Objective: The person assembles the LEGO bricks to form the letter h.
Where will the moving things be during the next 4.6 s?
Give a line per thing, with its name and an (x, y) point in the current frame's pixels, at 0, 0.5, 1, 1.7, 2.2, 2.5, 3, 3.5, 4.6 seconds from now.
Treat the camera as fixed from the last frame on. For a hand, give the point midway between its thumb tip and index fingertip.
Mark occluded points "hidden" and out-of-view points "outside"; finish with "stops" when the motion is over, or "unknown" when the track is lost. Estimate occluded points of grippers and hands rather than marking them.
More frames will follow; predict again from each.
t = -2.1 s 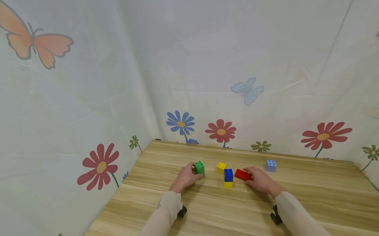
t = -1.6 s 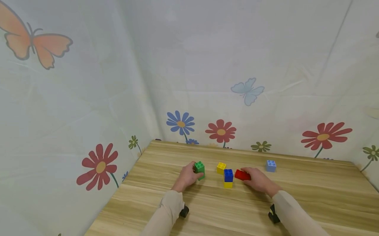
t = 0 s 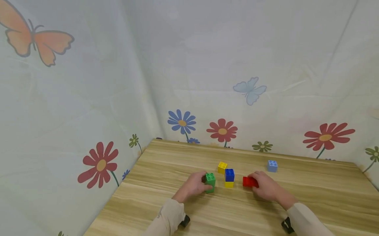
green brick stack: (210, 182) (215, 186) (219, 188) (224, 191) (225, 193) (226, 194) (226, 195) stops
long red brick: (250, 182) (251, 184) (250, 185) (243, 186) (239, 187) (238, 188) (235, 187) (233, 187) (232, 186)
left hand: (207, 182) (211, 186) (216, 188) (220, 191) (222, 193) (223, 193) stops
right hand: (245, 180) (245, 183) (244, 183) (237, 185) (232, 187) (231, 187) (227, 186) (225, 185) (223, 185)

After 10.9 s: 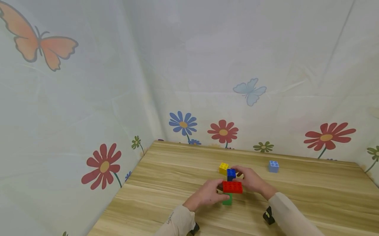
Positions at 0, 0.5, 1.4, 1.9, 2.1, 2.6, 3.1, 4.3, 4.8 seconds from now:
blue and yellow brick stack: (232, 176) (237, 176) (245, 184) (248, 189) (248, 190) (246, 193) (244, 193) (241, 196) (240, 196)
left hand: (226, 190) (226, 189) (228, 185) (232, 183) (233, 184) (234, 186) (233, 184) (235, 186) (235, 186)
right hand: (226, 173) (232, 173) (239, 180) (242, 184) (242, 186) (240, 188) (237, 188) (234, 191) (234, 190)

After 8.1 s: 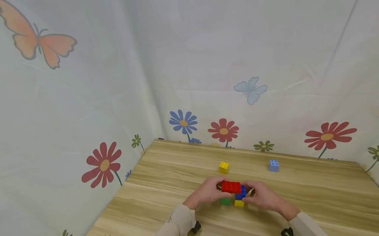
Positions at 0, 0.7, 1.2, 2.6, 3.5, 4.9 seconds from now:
yellow square brick: (224, 167) (224, 167) (224, 167) (224, 167) (228, 170) (232, 170)
right hand: (234, 192) (236, 181) (231, 174) (219, 165) (221, 167) (225, 167)

